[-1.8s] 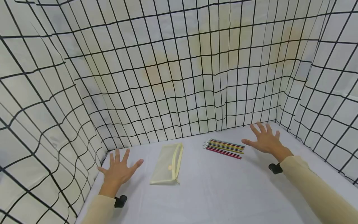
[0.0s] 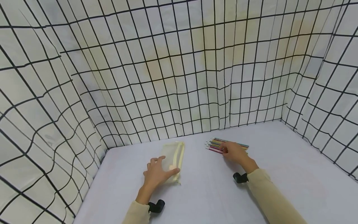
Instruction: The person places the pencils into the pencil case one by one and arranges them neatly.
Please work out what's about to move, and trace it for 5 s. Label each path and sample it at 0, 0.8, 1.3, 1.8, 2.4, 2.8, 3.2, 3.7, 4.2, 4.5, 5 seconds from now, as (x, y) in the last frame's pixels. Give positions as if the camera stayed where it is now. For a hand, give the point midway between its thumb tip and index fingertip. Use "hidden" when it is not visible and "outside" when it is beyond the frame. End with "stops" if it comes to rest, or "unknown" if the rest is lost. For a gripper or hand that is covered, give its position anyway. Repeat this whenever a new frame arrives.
red pencil: (222, 152) (222, 156) (223, 157) (221, 157) (220, 158) (217, 157) (210, 160) (201, 163) (192, 163) (187, 162) (179, 161)
right hand: (214, 152) (214, 155) (212, 153) (210, 152) (208, 152) (207, 152) (201, 152) (193, 155) (185, 155) (180, 155) (173, 154)

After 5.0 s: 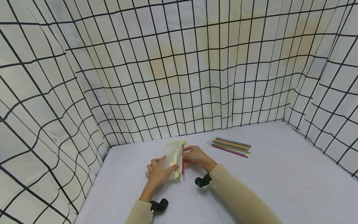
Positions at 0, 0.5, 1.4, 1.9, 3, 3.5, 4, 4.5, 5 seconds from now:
right hand: (175, 153) (173, 155) (192, 152) (207, 144) (221, 144) (221, 148) (223, 152) (222, 152) (219, 151)

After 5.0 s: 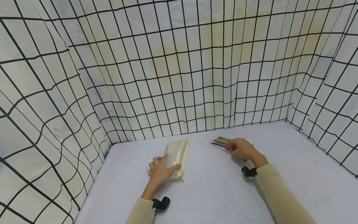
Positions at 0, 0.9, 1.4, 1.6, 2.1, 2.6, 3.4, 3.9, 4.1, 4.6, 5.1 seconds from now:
red pencil: (230, 150) (227, 150) (224, 151) (222, 151) (215, 152) (207, 156) (193, 160) (186, 159) (184, 159) (182, 160) hidden
right hand: (221, 150) (217, 146) (214, 145) (213, 146) (206, 147) (199, 151) (185, 156) (179, 154) (177, 153) (175, 154) (173, 156)

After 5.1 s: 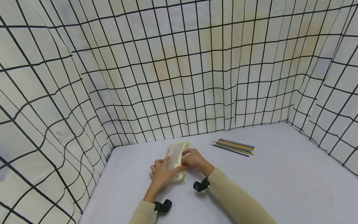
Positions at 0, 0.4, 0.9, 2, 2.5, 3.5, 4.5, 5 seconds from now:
right hand: (174, 158) (183, 157) (198, 152) (218, 144) (221, 144) (223, 151) (221, 151) (219, 150)

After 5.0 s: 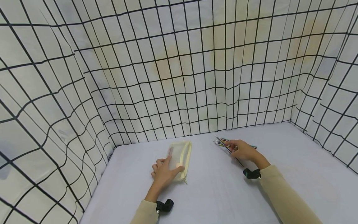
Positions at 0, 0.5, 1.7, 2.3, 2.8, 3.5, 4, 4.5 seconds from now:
dark blue pencil: (230, 152) (227, 152) (217, 156) (211, 158) (205, 162) (193, 162) (187, 162) hidden
right hand: (221, 149) (219, 149) (209, 152) (203, 155) (197, 158) (186, 158) (180, 157) (177, 159)

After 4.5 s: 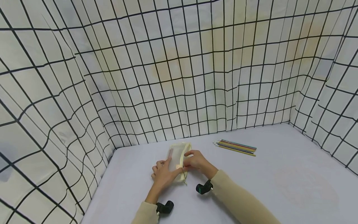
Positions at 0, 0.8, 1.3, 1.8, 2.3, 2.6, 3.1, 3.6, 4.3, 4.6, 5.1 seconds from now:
right hand: (177, 160) (191, 155) (203, 148) (211, 146) (220, 144) (224, 145) (227, 147) (227, 150) (227, 151) (225, 150) (224, 146)

